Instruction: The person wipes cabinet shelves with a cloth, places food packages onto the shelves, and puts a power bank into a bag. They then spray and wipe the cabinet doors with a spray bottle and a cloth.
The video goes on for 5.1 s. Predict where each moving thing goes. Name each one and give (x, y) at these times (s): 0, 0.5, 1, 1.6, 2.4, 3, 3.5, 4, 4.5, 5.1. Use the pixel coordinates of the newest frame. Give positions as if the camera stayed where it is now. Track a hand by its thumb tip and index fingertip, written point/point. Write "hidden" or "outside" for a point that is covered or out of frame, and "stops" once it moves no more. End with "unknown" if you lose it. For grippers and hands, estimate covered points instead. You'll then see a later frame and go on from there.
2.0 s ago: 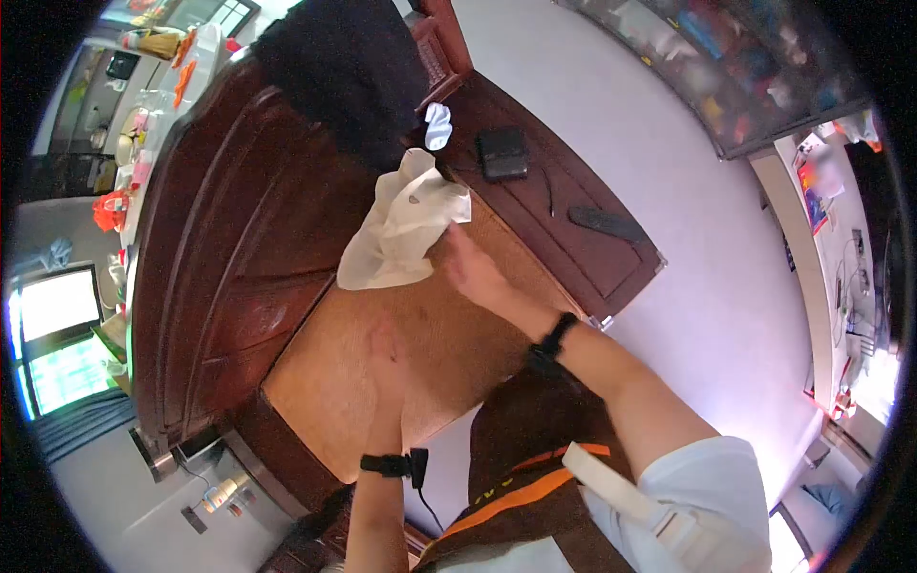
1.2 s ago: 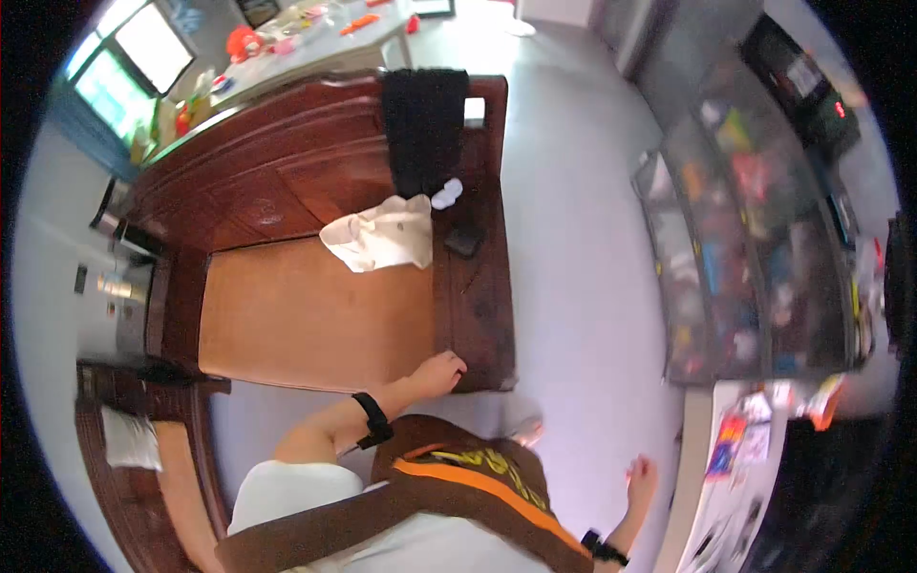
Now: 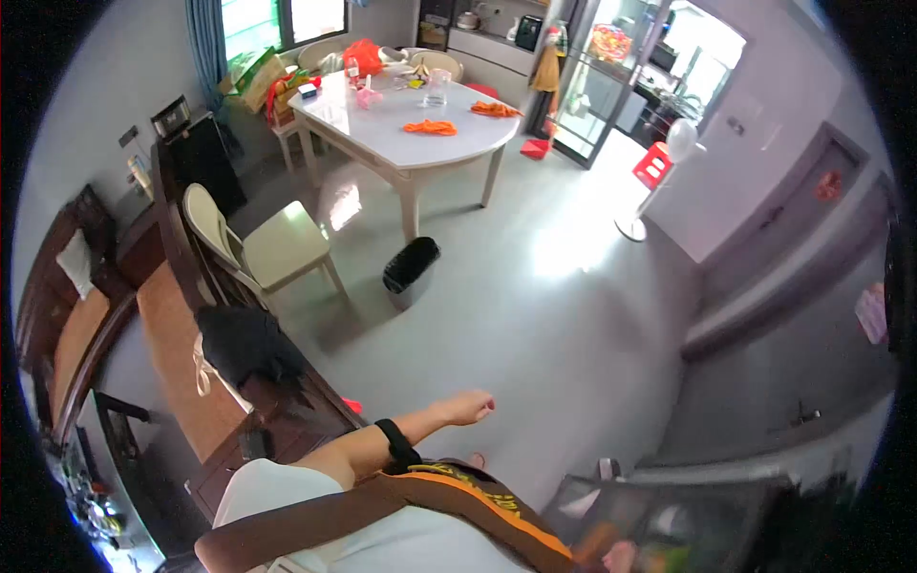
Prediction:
orange cloth: (494, 109) (494, 109) (494, 109) (509, 92) (506, 41) (488, 36) (482, 32) (491, 36) stops
small ring: hidden hidden hidden hidden hidden (473, 32) (473, 32) (473, 32) (473, 31) (471, 8)
left hand: (490, 409)/(491, 405) (473, 229)/(471, 230) (537, 127)/(532, 124) (508, 83)/(504, 84) (495, 54)/(493, 53) (471, 58)/(470, 60) (457, 62)/(456, 63) (470, 31)/(470, 30) (471, 31)/(471, 31) (469, 7)/(470, 6)
right hand: (619, 516)/(616, 516) (619, 241)/(619, 241) (652, 198)/(652, 200) (580, 109)/(579, 112) (506, 34)/(503, 36) (483, 35)/(484, 34) (478, 33)/(478, 32) (488, 39)/(487, 36) (482, 35)/(483, 33) (492, 37)/(489, 35)

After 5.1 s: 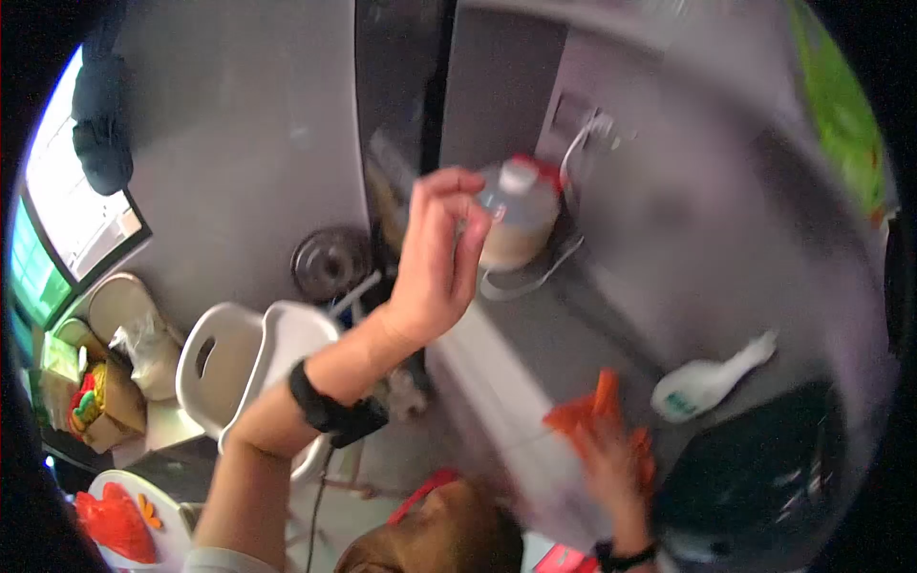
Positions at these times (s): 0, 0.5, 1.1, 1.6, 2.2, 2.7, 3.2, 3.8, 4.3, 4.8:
orange cloth: (599, 425) (632, 412) (591, 519) hidden hidden hidden hidden hidden hidden hidden
small ring: (499, 213) hidden hidden hidden hidden hidden hidden (737, 108) stops
left hand: (474, 216)/(477, 208) (693, 15)/(684, 11) (745, 65)/(747, 71) unknown
right hand: (584, 441)/(577, 417) (631, 444)/(623, 409) (625, 480)/(607, 465) unknown

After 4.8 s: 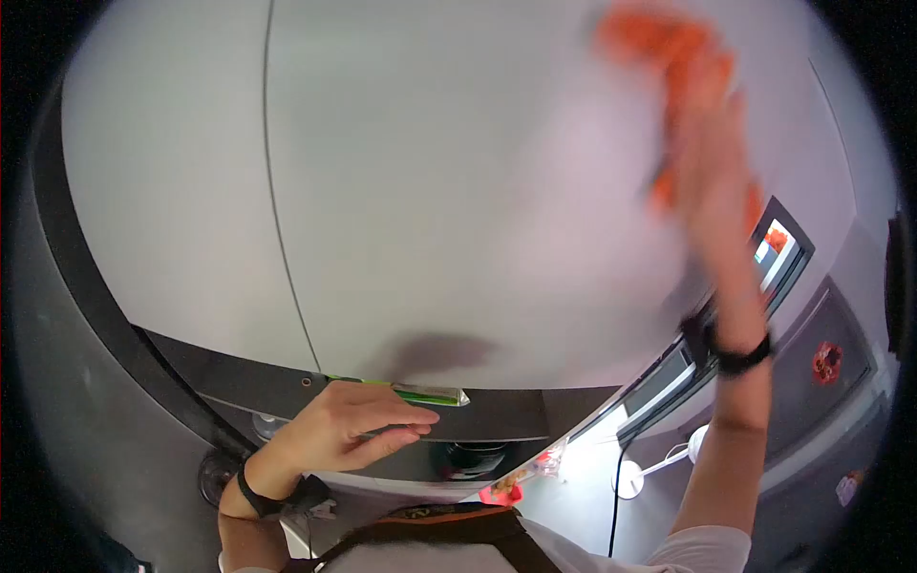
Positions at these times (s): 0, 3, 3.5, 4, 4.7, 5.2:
orange cloth: (685, 86) hidden hidden (294, 42) (184, 296) (266, 312)

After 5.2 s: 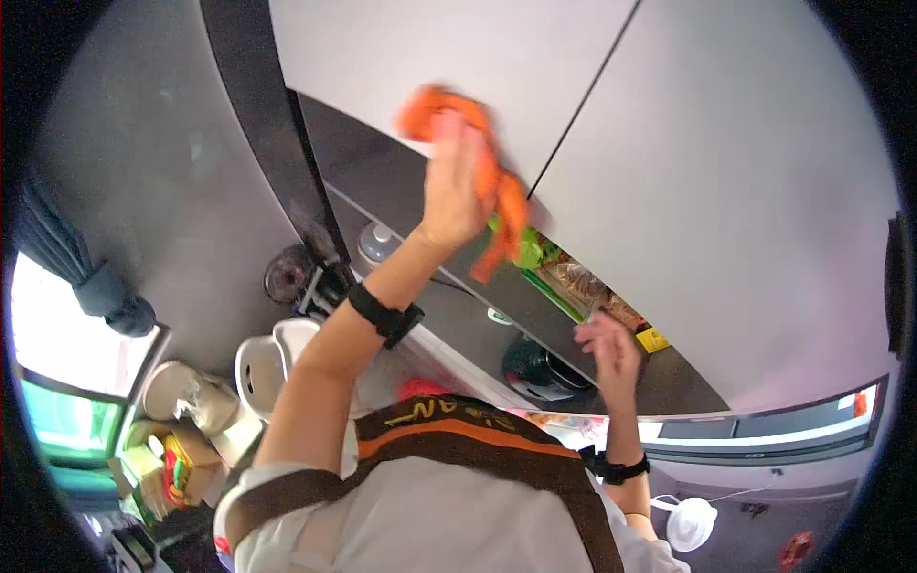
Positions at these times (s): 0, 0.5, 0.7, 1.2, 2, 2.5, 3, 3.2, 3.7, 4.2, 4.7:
orange cloth: (470, 158) (558, 182) (715, 244) (689, 312) (335, 333) (380, 500) (356, 473) (360, 454) (372, 497) (371, 507) (383, 505)
left hand: (510, 195)/(514, 148) (586, 200)/(598, 151) (715, 278)/(751, 249) (670, 340)/(709, 333) (301, 337)/(312, 328) (350, 491)/(356, 494) (360, 460)/(352, 462) (364, 450)/(359, 450) (373, 489)/(368, 484) (364, 506)/(358, 502) (374, 501)/(369, 497)
right hand: (594, 339)/(588, 326) (599, 375)/(595, 361) (597, 404)/(597, 390) (568, 409)/(570, 398) (461, 398)/(457, 393) (458, 361)/(452, 343) (382, 476)/(372, 480) (384, 521)/(373, 519) (405, 562)/(399, 558) (446, 488)/(440, 487) (455, 476)/(453, 473)

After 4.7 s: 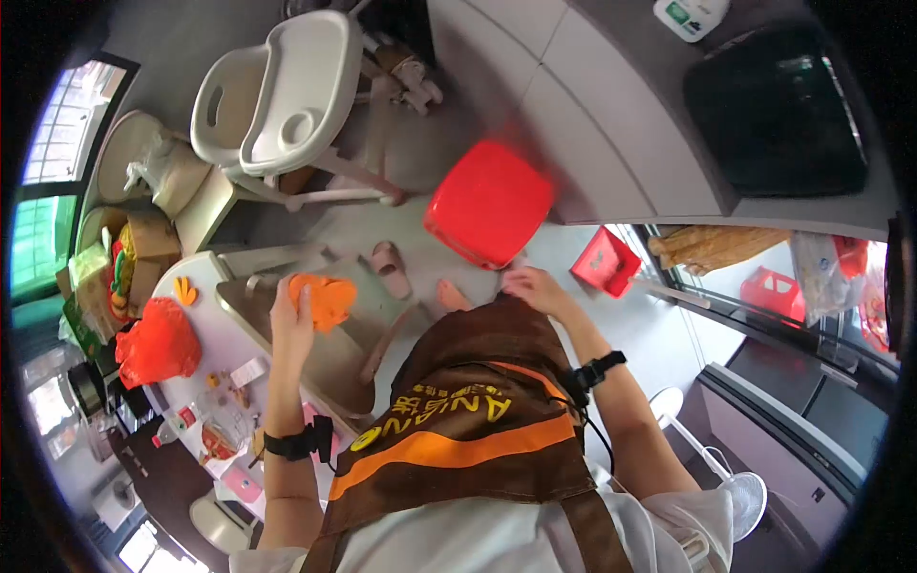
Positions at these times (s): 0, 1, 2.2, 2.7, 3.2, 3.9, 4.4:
orange cloth: (324, 299) (641, 162) (481, 193) (557, 286) (624, 44) (658, 78) (572, 54)
white spray bottle: (692, 14) (692, 14) (692, 14) (692, 14) (692, 14) outside (445, 49)
red plastic stool: (489, 203) (489, 203) (501, 219) (548, 295) (555, 288) stops
left hand: (305, 283)/(300, 271) (366, 284)/(360, 266) (333, 132)/(315, 112) (335, 145)/(317, 111) outside outside outside
right hand: (507, 281)/(504, 275) (624, 170)/(619, 155) (481, 181)/(474, 172) (557, 279)/(553, 260) (641, 69)/(640, 43) (640, 97)/(647, 69) (593, 58)/(589, 42)

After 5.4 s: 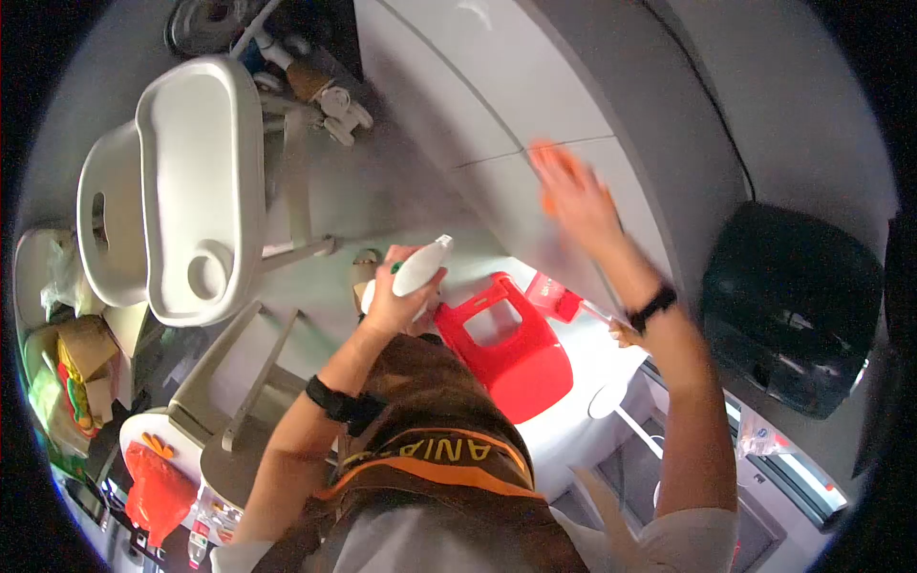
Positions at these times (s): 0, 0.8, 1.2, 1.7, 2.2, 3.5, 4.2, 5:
orange cloth: (562, 178) (612, 277) (610, 207) (571, 155) (412, 33) outside (497, 271) (465, 187)
white spray bottle: (408, 276) (388, 326) (396, 323) (391, 334) (321, 265) (323, 212) (447, 212) (387, 201)
left hand: (444, 271)/(432, 250) (407, 330)/(399, 310) (425, 333)/(420, 313) (406, 339)/(397, 317) (288, 244)/(285, 220) (292, 181)/(289, 168) (448, 200)/(445, 185) (405, 192)/(400, 182)
right hand: (565, 202)/(545, 165) (612, 294)/(611, 255) (620, 251)/(612, 214) (577, 205)/(570, 154) (435, 52)/(416, 20) outside (508, 268)/(497, 252) (469, 200)/(465, 184)

